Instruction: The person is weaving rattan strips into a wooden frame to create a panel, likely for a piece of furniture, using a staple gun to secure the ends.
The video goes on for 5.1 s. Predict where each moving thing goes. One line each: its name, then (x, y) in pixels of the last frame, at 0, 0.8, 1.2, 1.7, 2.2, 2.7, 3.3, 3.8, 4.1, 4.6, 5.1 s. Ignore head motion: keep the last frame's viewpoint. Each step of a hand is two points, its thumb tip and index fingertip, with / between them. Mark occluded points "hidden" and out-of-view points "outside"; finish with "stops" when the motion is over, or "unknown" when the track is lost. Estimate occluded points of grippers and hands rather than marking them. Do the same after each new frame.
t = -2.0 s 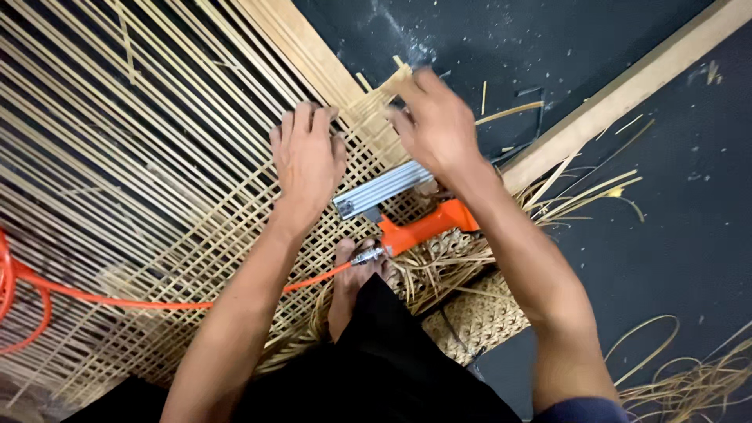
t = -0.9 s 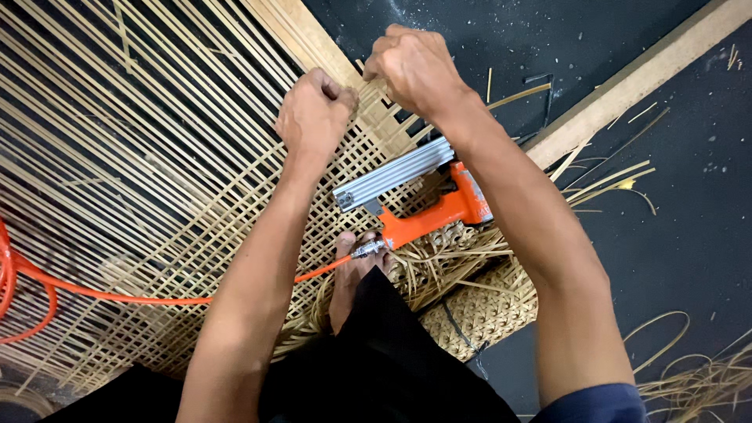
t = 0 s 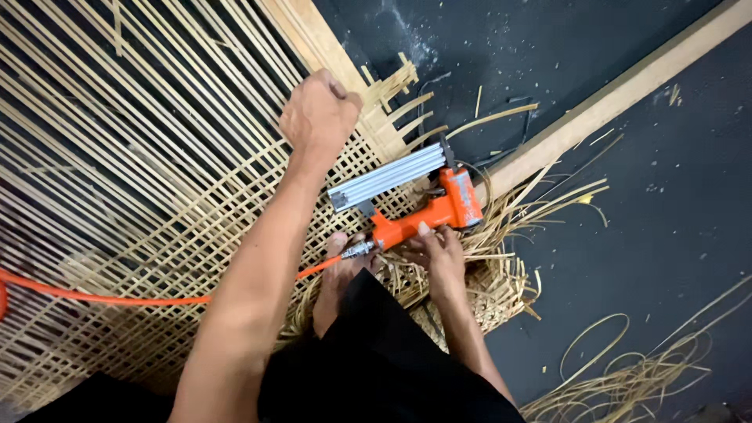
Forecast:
orange pneumatic staple gun: (417, 202) (410, 153) (387, 139) (387, 135) (383, 134) (380, 138) (372, 161) (296, 161) (163, 205) outside outside
small rattan spacer tool: (390, 85) (390, 85) (390, 85) (390, 85) (390, 85) (390, 85) (390, 85) (390, 85) (384, 88) (189, 199) outside
left hand: (349, 102)/(346, 101) (345, 103)/(339, 107) (341, 99)/(337, 106) (339, 100)/(336, 104) (335, 101)/(334, 103) (341, 99)/(338, 104) (336, 267)/(305, 237) (276, 241)/(264, 209) (128, 309)/(137, 277) outside outside
right hand: (423, 226)/(420, 223) (442, 161)/(402, 191) (416, 135)/(381, 188) (409, 143)/(379, 184) (405, 132)/(373, 176) (386, 144)/(367, 159) (359, 207)/(365, 188) (311, 205)/(305, 165) (380, 82)/(398, 83) (198, 212)/(187, 200) outside

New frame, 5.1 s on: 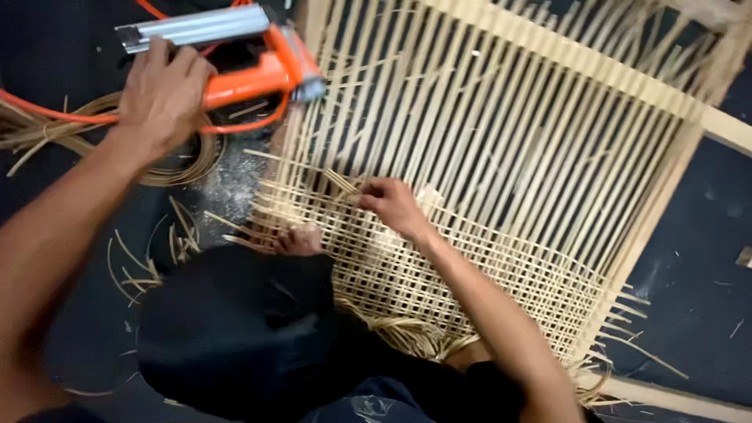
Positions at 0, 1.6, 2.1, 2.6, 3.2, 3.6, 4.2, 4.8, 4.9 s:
orange pneumatic staple gun: (235, 65) (211, 35) (221, 57) (211, 79) stops
small rattan spacer tool: (343, 183) hidden (230, 193) (253, 185) (238, 164) (249, 169) (255, 172) (231, 157) (231, 157)
left hand: (199, 93)/(208, 73) (183, 86)/(181, 39) (198, 94)/(197, 66) (250, 190)/(254, 185) (238, 167)/(237, 158) (248, 171)/(251, 164) (251, 169)/(255, 167) (182, 136)/(188, 127) (197, 145)/(196, 133)
right hand: (355, 200)/(358, 203) (173, 144)/(166, 134) (240, 209)/(230, 207) (246, 213)/(250, 209) (293, 201)/(288, 186) (309, 200)/(302, 187) (301, 201)/(292, 187) (304, 184)/(297, 170) (315, 182)/(312, 171)

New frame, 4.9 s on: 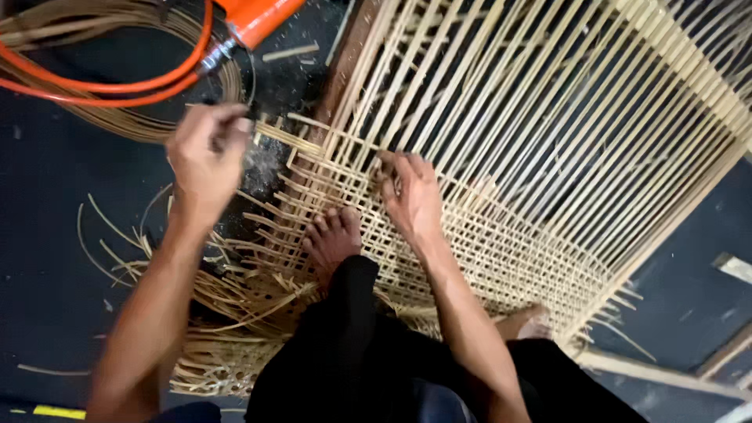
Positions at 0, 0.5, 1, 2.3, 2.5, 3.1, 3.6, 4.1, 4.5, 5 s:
small rattan spacer tool: (286, 137) (315, 153) (321, 157) (317, 155) (315, 152) (310, 156) (310, 150) (300, 151) (298, 151) (286, 144)
left hand: (240, 116)/(241, 100) (334, 133)/(339, 132) (310, 141)/(303, 152) (310, 140)/(320, 134) (307, 141)/(322, 135) (305, 137)/(310, 139) (307, 134)/(313, 134) (304, 129)/(299, 137) (305, 124)/(309, 128) (281, 142)/(257, 137)
right hand: (382, 178)/(379, 161) (476, 206)/(475, 194) (501, 216)/(501, 201) (344, 182)/(332, 158) (341, 183)/(329, 155) (343, 186)/(325, 156) (328, 143)/(332, 140) (308, 140)/(312, 141) (319, 144)/(316, 146) (321, 149)/(325, 151)

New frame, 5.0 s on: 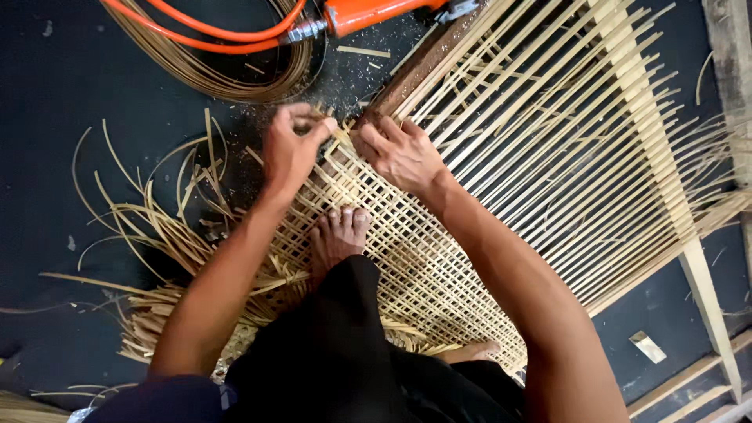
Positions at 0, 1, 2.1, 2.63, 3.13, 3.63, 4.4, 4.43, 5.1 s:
orange pneumatic staple gun: (376, 12) (376, 12) (376, 12) (376, 12) (376, 12) (376, 12) (494, 8) (526, 8) (428, 90)
small rattan spacer tool: (336, 132) (342, 140) (332, 127) (346, 139) stops
left hand: (335, 128)/(309, 116) (347, 145)/(345, 135) (301, 118)/(309, 99) (321, 112)/(324, 128) (335, 112)/(334, 120) (334, 113)/(335, 123) (336, 117)/(332, 124) (333, 114)/(333, 124) (338, 121)/(332, 121)
right hand: (374, 147)/(377, 151) (370, 146)/(375, 149) (366, 139)/(369, 140) (367, 137)/(370, 135) (374, 133)/(367, 132) (362, 167)/(369, 140) outside/(508, 1) outside/(538, 14) (435, 105)/(463, 91)

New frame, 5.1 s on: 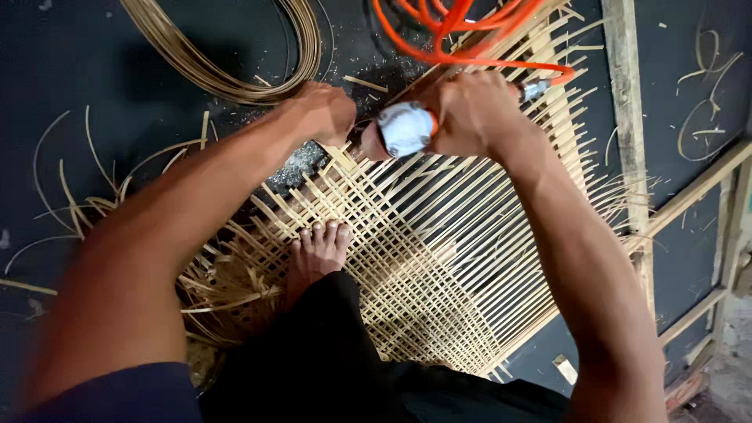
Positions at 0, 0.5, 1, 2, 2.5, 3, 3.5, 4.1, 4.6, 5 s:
orange pneumatic staple gun: (429, 120) (400, 120) (394, 121) (388, 120) (387, 85) (386, 50) (385, 15) stops
left hand: (335, 137)/(329, 137) (361, 157)/(349, 130) (355, 151)/(346, 133) (361, 160)/(349, 132) (327, 133)/(327, 136) (360, 160)/(354, 139) (338, 161)/(351, 131) (406, 230)/(405, 230) (390, 254)/(385, 250) (390, 267)/(398, 259)
right hand: (431, 133)/(456, 125) (390, 145)/(401, 117) (385, 143)/(403, 115) (393, 136)/(409, 124) unknown

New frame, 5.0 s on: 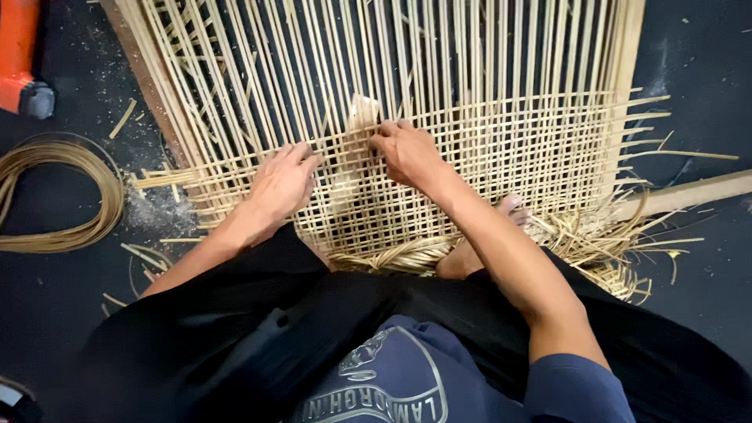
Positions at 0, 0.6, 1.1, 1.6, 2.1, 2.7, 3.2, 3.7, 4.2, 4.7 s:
left hand: (311, 183)/(313, 169) (301, 194)/(309, 181) (310, 183)/(311, 180) (359, 189)/(363, 168) (409, 154)/(417, 147) (440, 164)/(440, 154) (489, 157)/(491, 145) (529, 153)/(534, 138) (414, 163)/(419, 144) (478, 154)/(481, 136)
right hand: (394, 161)/(375, 150) (371, 181)/(353, 169) (386, 166)/(374, 163) (426, 166)/(405, 156) (529, 159)/(501, 148) (501, 145)/(483, 141) (552, 140)/(530, 134) (573, 133)/(556, 126) (474, 148)/(456, 134) (535, 137)/(520, 121)

